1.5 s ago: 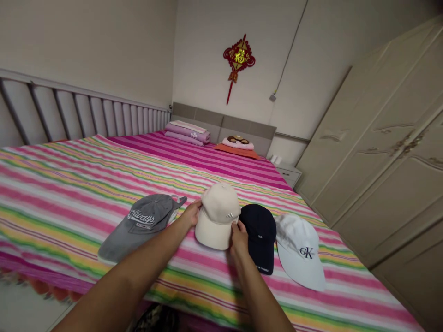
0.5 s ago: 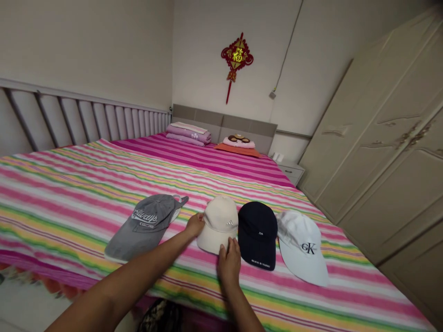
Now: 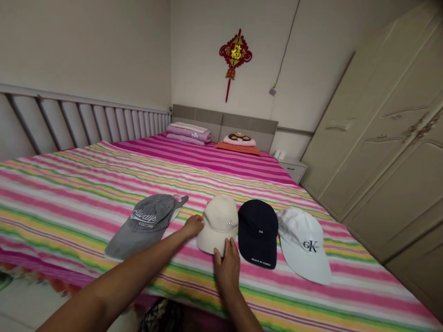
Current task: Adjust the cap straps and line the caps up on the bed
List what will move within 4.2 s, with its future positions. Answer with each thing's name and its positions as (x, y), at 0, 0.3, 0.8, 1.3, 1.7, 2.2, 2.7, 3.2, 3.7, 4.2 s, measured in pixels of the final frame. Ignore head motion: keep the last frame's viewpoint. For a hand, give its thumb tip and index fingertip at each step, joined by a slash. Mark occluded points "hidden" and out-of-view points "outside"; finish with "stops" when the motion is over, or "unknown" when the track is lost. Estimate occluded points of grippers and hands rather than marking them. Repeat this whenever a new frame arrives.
gray "Always" baseball cap: (145, 222) (145, 222) (145, 222) (145, 222) (145, 222) (147, 225) (145, 224) (136, 223) (135, 222) (148, 202)
right hand: (217, 249)/(226, 239) (225, 264)/(229, 257) (223, 251)/(222, 256) (223, 253)/(222, 260) (205, 281)/(209, 289) (192, 313)/(197, 321) (192, 322)/(196, 331) (191, 321)/(195, 330) (192, 322)/(196, 331) (195, 319)/(198, 328)

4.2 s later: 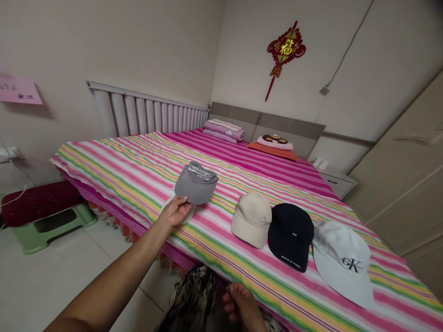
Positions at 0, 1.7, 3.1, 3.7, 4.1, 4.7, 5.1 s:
gray "Always" baseball cap: (196, 184) (247, 314) (233, 328) (232, 329) (231, 328) (231, 330) (230, 331)
left hand: (187, 198)/(186, 189) (227, 265)/(237, 259) (250, 271)/(252, 266) (249, 272)/(249, 266) (247, 271)/(247, 264) (247, 271)/(247, 265) (249, 274)/(249, 267)
right hand: (229, 282)/(229, 291) (313, 318)/(288, 297) (261, 275)/(259, 284) (256, 274)/(258, 288) (256, 271)/(256, 283) (254, 272)/(255, 283) (254, 271)/(254, 279)

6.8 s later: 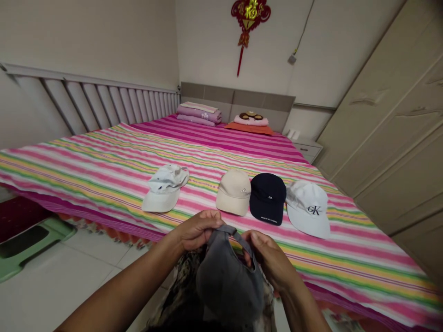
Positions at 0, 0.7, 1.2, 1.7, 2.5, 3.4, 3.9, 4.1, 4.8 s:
gray "Always" baseball cap: (228, 277) (238, 285) (241, 291) (239, 296) (239, 292) (236, 295) (237, 297) (237, 297) (233, 292)
left hand: (223, 224)/(217, 224) (238, 235)/(230, 235) (247, 249)/(246, 241) (244, 258)/(247, 251) (247, 253)/(242, 250) (247, 255)/(243, 253) (248, 257)/(246, 255) (248, 257)/(246, 255) (238, 249)/(239, 247)
right hand: (249, 230)/(240, 241) (241, 245)/(240, 242) (254, 236)/(259, 242) (252, 239)/(250, 237) (251, 249)/(257, 252) (254, 257)/(257, 258) (253, 260)/(258, 260) (252, 258)/(256, 259) (243, 255)/(241, 245)

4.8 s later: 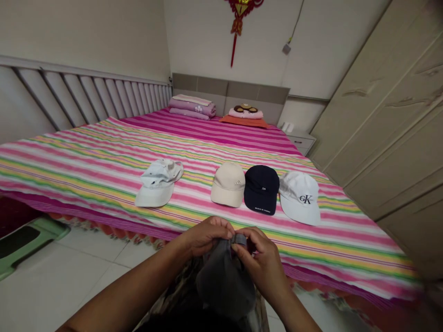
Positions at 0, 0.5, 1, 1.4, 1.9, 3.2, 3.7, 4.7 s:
gray "Always" baseball cap: (225, 279) (220, 276) (223, 273) (221, 277) (227, 289) (224, 299) stops
left hand: (231, 238)/(232, 236) (234, 235)/(230, 236) (228, 225)/(223, 230) (234, 237)/(230, 234) (231, 235)/(229, 232) (233, 257)/(233, 243) (235, 256)/(237, 242) (235, 257)/(239, 244)
right hand: (235, 244)/(234, 234) (235, 243)/(234, 237) (237, 241)/(239, 240) (232, 243)/(237, 237) (245, 241)/(247, 254) (237, 246)/(240, 254) (238, 249)/(238, 252) (239, 247)/(239, 256)

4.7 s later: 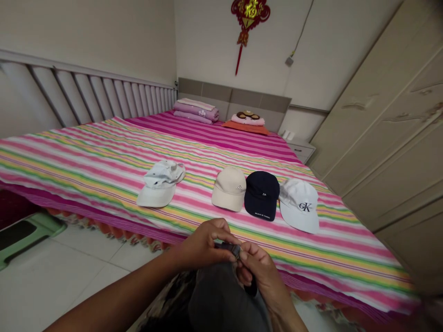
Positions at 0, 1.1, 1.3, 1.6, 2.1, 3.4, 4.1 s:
gray "Always" baseball cap: (226, 297) (225, 309) (226, 308) (225, 305) (227, 297) stops
left hand: (238, 259)/(241, 247) (232, 250)/(230, 252) (232, 248)/(230, 252) (234, 250)/(230, 250) (233, 240)/(226, 245) (239, 249)/(236, 245) (236, 247)/(237, 247)
right hand: (242, 249)/(241, 259) (237, 252)/(241, 260) (237, 251)/(240, 259) (236, 250)/(240, 259) (238, 246)/(242, 257) (238, 254)/(236, 239) (237, 249)/(236, 240)

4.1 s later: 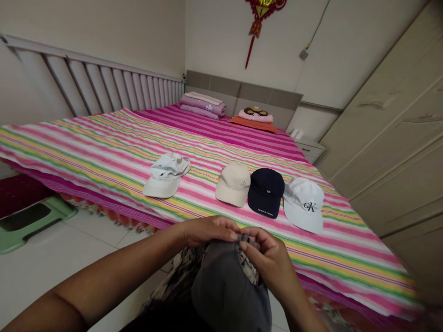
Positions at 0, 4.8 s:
gray "Always" baseball cap: (228, 287) (232, 245)
left hand: (239, 238)/(239, 239) (200, 230)/(215, 237)

